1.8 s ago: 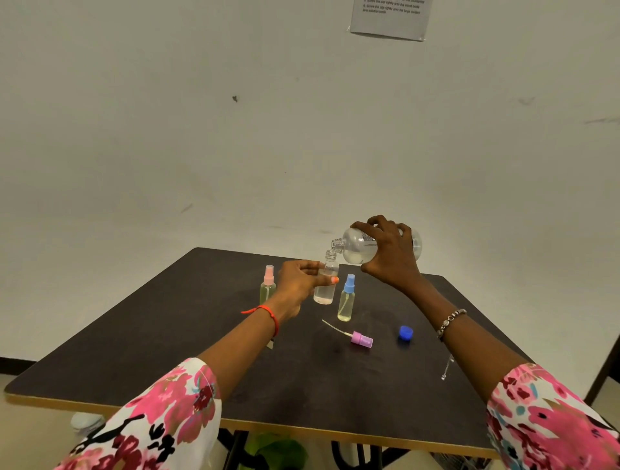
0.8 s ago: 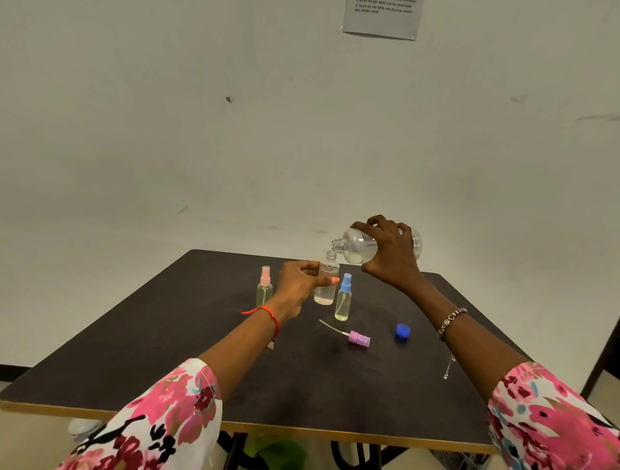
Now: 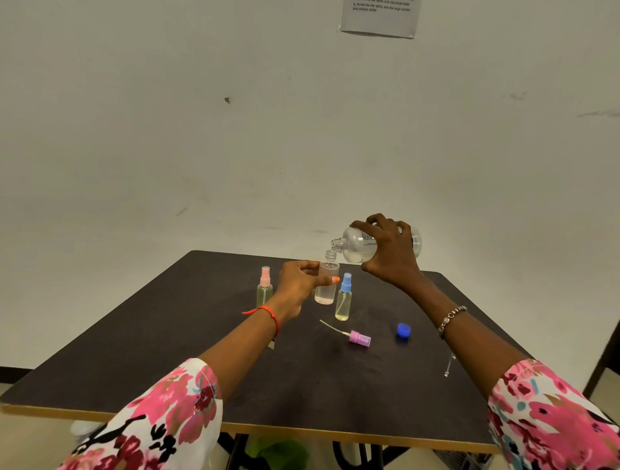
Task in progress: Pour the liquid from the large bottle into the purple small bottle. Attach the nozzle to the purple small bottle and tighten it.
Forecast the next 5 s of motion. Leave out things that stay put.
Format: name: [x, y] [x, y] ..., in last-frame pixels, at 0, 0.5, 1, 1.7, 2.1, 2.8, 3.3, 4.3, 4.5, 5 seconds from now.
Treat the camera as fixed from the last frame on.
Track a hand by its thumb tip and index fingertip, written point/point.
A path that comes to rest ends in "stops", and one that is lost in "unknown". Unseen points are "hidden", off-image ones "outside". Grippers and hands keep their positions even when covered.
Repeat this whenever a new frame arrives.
large clear bottle with blue label: [378, 243] [378, 244] [377, 244] [372, 250] [386, 273] [387, 288] stops
small clear bottle (purple sprayer): [327, 279] [327, 280] [327, 279] [327, 283] [319, 287] [315, 289] [319, 287] [328, 287] stops
purple spray nozzle with tube: [357, 338] [357, 338] [357, 338] [357, 338] [357, 338] [357, 338] [362, 341] [359, 238] [343, 250] [337, 255]
left hand: [337, 280]/[326, 266] [336, 280]/[325, 267] [337, 280]/[325, 267] [337, 284]/[324, 270] [327, 289]/[317, 276] [322, 291]/[312, 279] [328, 289]/[316, 275] [338, 289]/[326, 274] stops
right hand: [361, 263]/[355, 228] [361, 263]/[354, 229] [361, 261]/[355, 228] [355, 258]/[371, 222] [371, 270]/[395, 255] [372, 273]/[390, 264] [355, 339]/[351, 333] [354, 232]/[347, 239] [341, 256]/[335, 249] [319, 255]/[344, 261]

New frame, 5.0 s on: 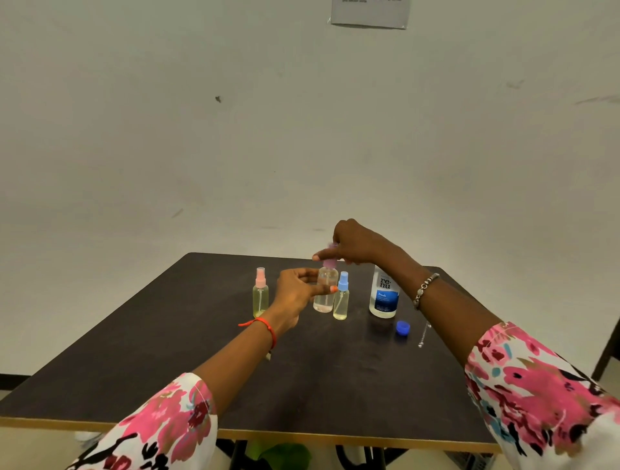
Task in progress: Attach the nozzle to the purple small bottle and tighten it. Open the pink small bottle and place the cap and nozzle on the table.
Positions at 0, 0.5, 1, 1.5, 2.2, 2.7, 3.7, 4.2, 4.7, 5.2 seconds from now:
small clear bottle (purple sprayer): [325, 288] [323, 288] [321, 288] [321, 286] [321, 286] [311, 288] [301, 283] stops
purple spray nozzle with tube: [330, 255] [327, 254] [326, 253] [326, 254] [322, 252] [312, 256] [303, 264] stops
small yellowish bottle (pink sprayer): [260, 300] [260, 300] [260, 300] [260, 300] [260, 300] [260, 300] [260, 300] [260, 300] [258, 300] [276, 285]
pink spray nozzle with tube: [261, 277] [261, 277] [261, 277] [261, 277] [261, 277] [261, 277] [261, 277] [261, 277] [260, 276] [281, 261]
left hand: [334, 286]/[323, 274] [333, 287]/[320, 273] [330, 287]/[319, 273] [330, 286]/[320, 271] [331, 285]/[318, 271] [319, 285]/[307, 272] [319, 344]/[303, 318] [320, 344]/[304, 318] [306, 342]/[302, 321] [289, 293]/[266, 277]
right hand: [313, 255]/[338, 260] [317, 265]/[333, 267] [319, 265]/[325, 261] [319, 264]/[325, 264] [317, 263]/[324, 265] [305, 272]/[312, 267] [296, 279]/[304, 276] [293, 279]/[307, 267] [251, 290]/[260, 275] [274, 274]/[281, 271]

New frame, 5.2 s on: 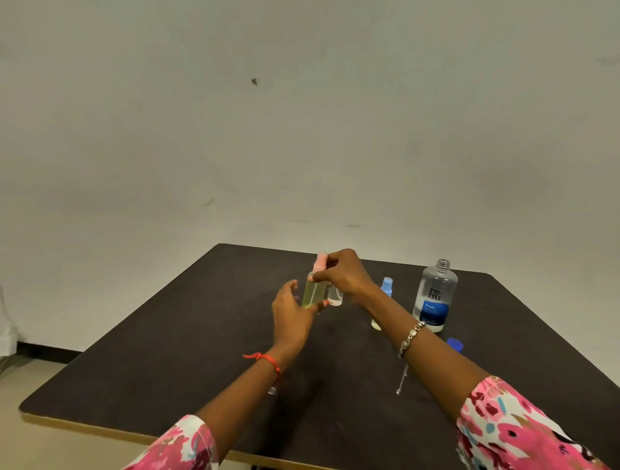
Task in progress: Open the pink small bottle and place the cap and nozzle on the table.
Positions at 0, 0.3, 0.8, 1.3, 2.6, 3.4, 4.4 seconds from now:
small yellowish bottle (pink sprayer): [314, 292] [342, 297] [361, 304] [364, 309] [365, 317] [313, 303] [324, 308]
pink spray nozzle with tube: [320, 264] [346, 264] [365, 268] [369, 272] [374, 286] [362, 332] [358, 348]
left hand: [327, 300]/[302, 279] [348, 298]/[335, 283] [364, 304]/[357, 286] [380, 306]/[364, 284] [373, 314]/[365, 293] [323, 298]/[311, 287] [333, 303]/[322, 291]
right hand: [311, 278]/[319, 274] [331, 271]/[343, 276] [356, 279]/[359, 276] [363, 281]/[361, 274] [357, 284]/[368, 283] [356, 335]/[357, 324] [354, 327]/[364, 324]

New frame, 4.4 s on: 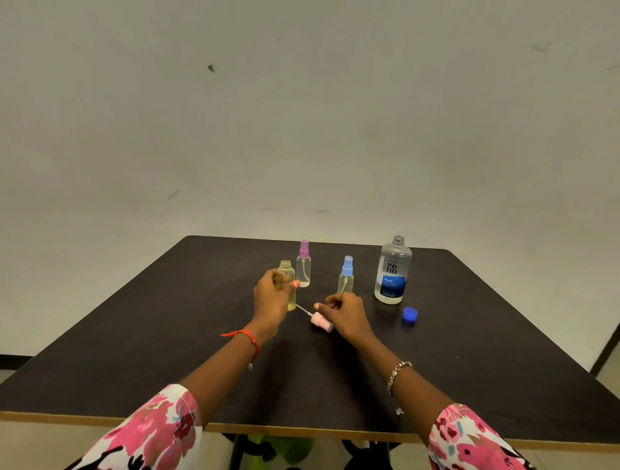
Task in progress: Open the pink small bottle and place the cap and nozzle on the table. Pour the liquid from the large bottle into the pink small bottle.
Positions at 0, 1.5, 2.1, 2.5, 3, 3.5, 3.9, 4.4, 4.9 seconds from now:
large clear bottle with blue label: [392, 271] [392, 271] [396, 254] [372, 211] [368, 213] [374, 212] stops
small yellowish bottle (pink sprayer): [286, 286] [289, 289] [300, 277] [307, 263] [313, 249] [318, 250] stops
left hand: [295, 281]/[285, 272] [298, 284]/[288, 274] [309, 276]/[297, 260] [316, 263]/[301, 248] [324, 249]/[306, 233] [327, 249]/[311, 233] stops
right hand: [317, 303]/[327, 300] [375, 263]/[398, 254] [378, 249]/[404, 235] [351, 233]/[364, 194] [347, 235]/[346, 192] [353, 235]/[349, 191] [354, 235]/[346, 192] stops

